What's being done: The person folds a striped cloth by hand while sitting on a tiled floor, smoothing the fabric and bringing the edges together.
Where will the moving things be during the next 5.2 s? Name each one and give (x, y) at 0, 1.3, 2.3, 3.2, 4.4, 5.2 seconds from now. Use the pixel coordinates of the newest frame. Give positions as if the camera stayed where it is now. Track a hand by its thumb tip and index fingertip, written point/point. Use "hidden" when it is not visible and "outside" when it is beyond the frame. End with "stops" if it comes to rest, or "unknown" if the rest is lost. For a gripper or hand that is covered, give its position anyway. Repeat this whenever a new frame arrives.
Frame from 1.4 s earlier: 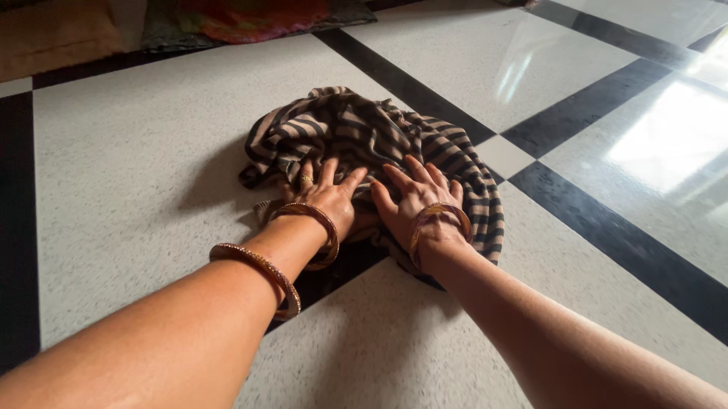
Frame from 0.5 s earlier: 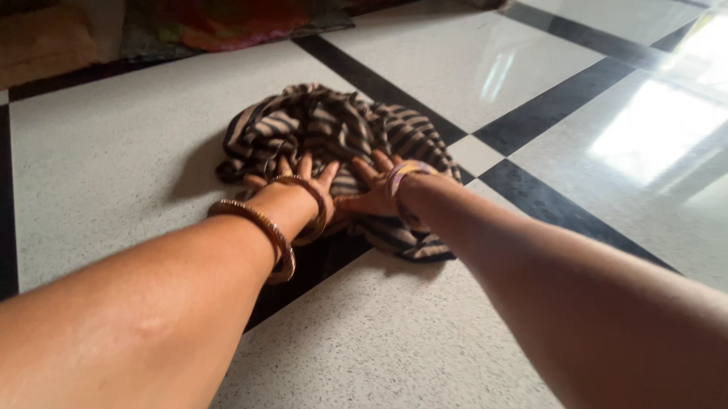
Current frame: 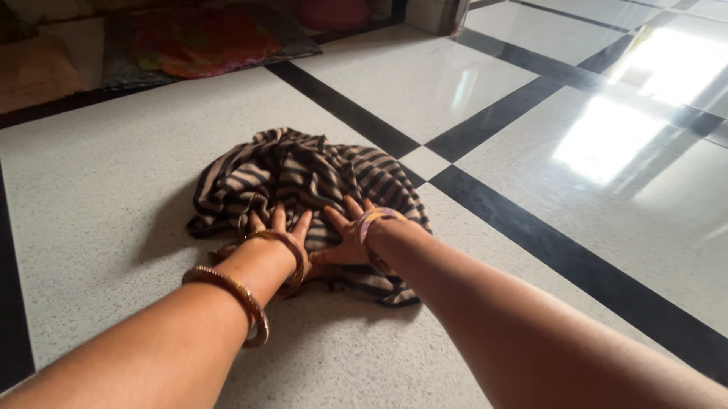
black and beige striped cloth: (313, 204) (311, 255) (318, 255) (318, 240) (341, 202) (309, 198)
left hand: (317, 265)/(306, 210) (342, 367)/(304, 262) (321, 345)/(316, 254) (318, 320)/(315, 238) (360, 269)/(335, 196) (273, 279)/(294, 207)
right hand: (307, 264)/(329, 209) (306, 336)/(325, 257) (314, 322)/(334, 251) (316, 298)/(334, 235) (335, 243)/(353, 198) (301, 249)/(317, 197)

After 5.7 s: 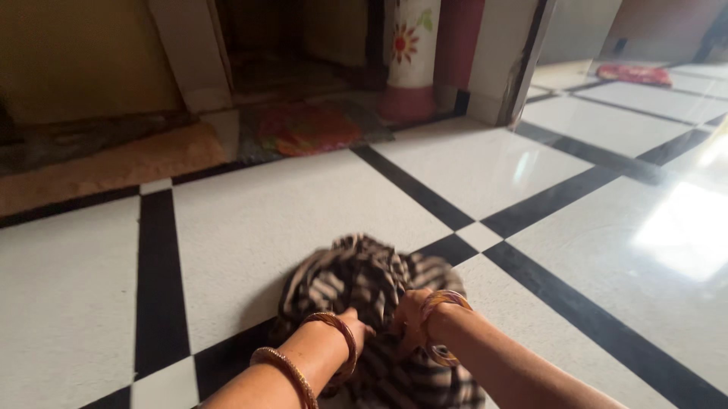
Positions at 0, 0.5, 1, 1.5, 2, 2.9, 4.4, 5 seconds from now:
black and beige striped cloth: (375, 312) (348, 245) (278, 124) (198, 125) (133, 113) outside outside (92, 378)
left hand: (343, 366)/(371, 330) (302, 232)/(302, 166) (199, 31)/(229, 6) (84, 24)/(134, 11) outside outside outside outside/(53, 394)
right hand: (402, 356)/(397, 326) (399, 187)/(381, 179) (352, 49)/(332, 24) (270, 62)/(251, 36) (202, 84)/(179, 48) (23, 194)/outside outside/(127, 368) outside/(127, 339)

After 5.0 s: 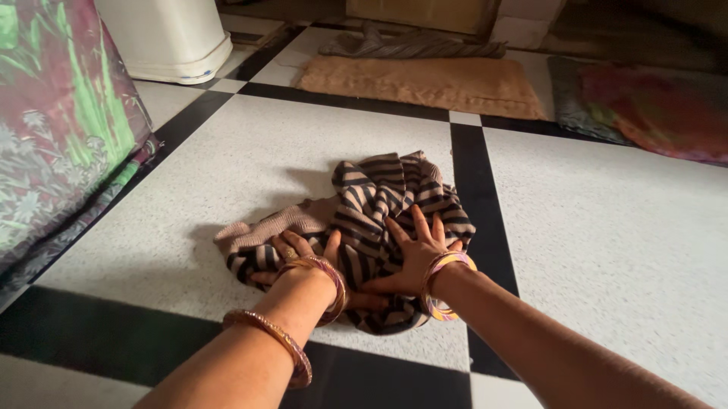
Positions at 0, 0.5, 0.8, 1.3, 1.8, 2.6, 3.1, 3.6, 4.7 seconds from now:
black and beige striped cloth: (362, 236) (347, 213) (348, 212) (359, 226) (367, 250) (393, 291) (389, 291) (380, 277) (382, 263)
left hand: (388, 305)/(332, 232) (338, 278)/(318, 208) (326, 264)/(318, 207) (363, 301)/(336, 222) unknown
right hand: (367, 294)/(387, 220) (355, 261)/(373, 194) (355, 259)/(375, 193) (365, 282)/(382, 209) (375, 316)/(392, 229) (397, 371)/(416, 273) (397, 368)/(412, 269) (391, 357)/(408, 260) (393, 324)/(408, 242)

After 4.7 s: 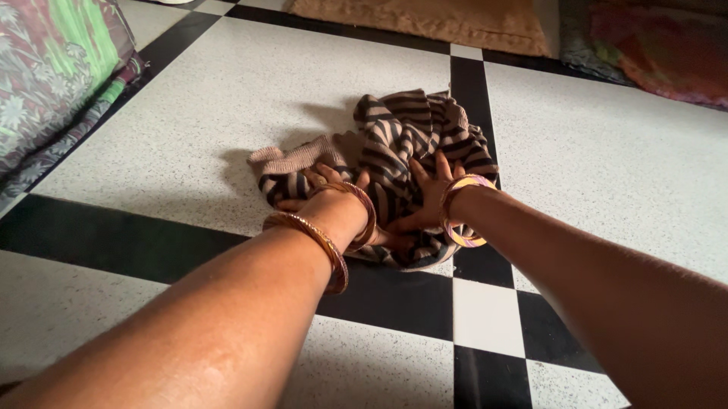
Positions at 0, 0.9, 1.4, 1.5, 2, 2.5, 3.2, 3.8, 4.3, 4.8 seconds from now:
black and beige striped cloth: (384, 176) (379, 145) (373, 120) (373, 119) (373, 119) (382, 186) outside outside outside outside
left hand: (389, 240)/(361, 170) (370, 198)/(359, 137) (343, 166)/(349, 116) (342, 164)/(352, 113) (338, 156)/(316, 133) (351, 241)/(340, 217) outside outside outside outside
right hand: (392, 234)/(410, 160) (383, 195)/(406, 130) (378, 167)/(399, 106) (375, 166)/(399, 105) (369, 161)/(397, 100) (398, 196)/(407, 186) outside outside outside outside

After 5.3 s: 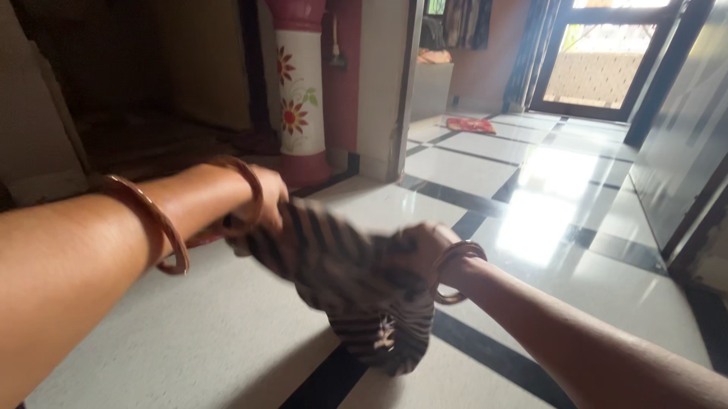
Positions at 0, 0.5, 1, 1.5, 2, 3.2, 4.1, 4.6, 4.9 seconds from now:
black and beige striped cloth: (353, 273) (350, 395) (335, 389) (345, 368) (345, 362) (339, 340) (344, 361) (340, 371) (340, 378)
left hand: (282, 232)/(282, 203) outside/(297, 357) outside/(330, 408) outside/(335, 376) outside/(337, 367) (356, 400)/(330, 344) outside/(338, 370) outside/(334, 382) outside/(336, 384)
right hand: (382, 251)/(404, 242) (368, 383)/(387, 335) outside/(382, 370) (345, 389)/(387, 348) (349, 383)/(385, 343) (337, 362)/(370, 321) outside/(374, 349) outside/(371, 362) outside/(369, 364)

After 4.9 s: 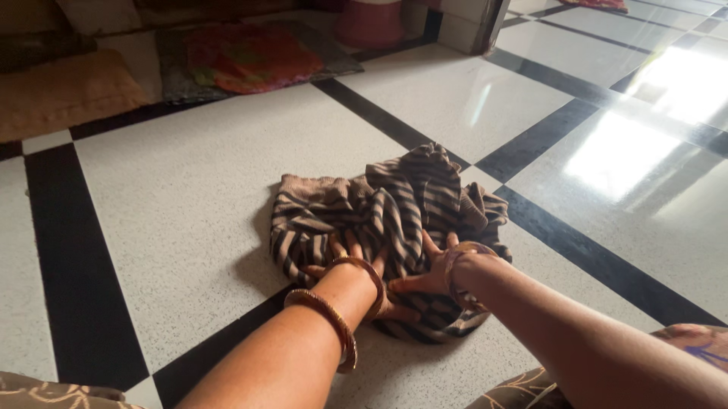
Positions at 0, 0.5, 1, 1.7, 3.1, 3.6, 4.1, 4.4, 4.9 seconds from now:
black and beige striped cloth: (392, 236) (400, 226) (403, 211) (417, 192) (407, 190) (401, 185) (408, 164) (406, 162) (400, 168)
left hand: (418, 324)/(387, 241) (428, 312)/(395, 236) (431, 286)/(407, 219) (444, 263)/(418, 221) (426, 262)/(405, 201) (425, 255)/(402, 204) (431, 225)/(405, 185) (430, 224)/(402, 167) (418, 228)/(386, 184)
right hand: (394, 293)/(421, 231) (399, 270)/(431, 227) (404, 247)/(433, 209) (415, 223)/(445, 189) (404, 224)/(430, 190) (402, 216)/(429, 185) (404, 193)/(426, 166) (408, 192)/(430, 163) (411, 206)/(427, 173)

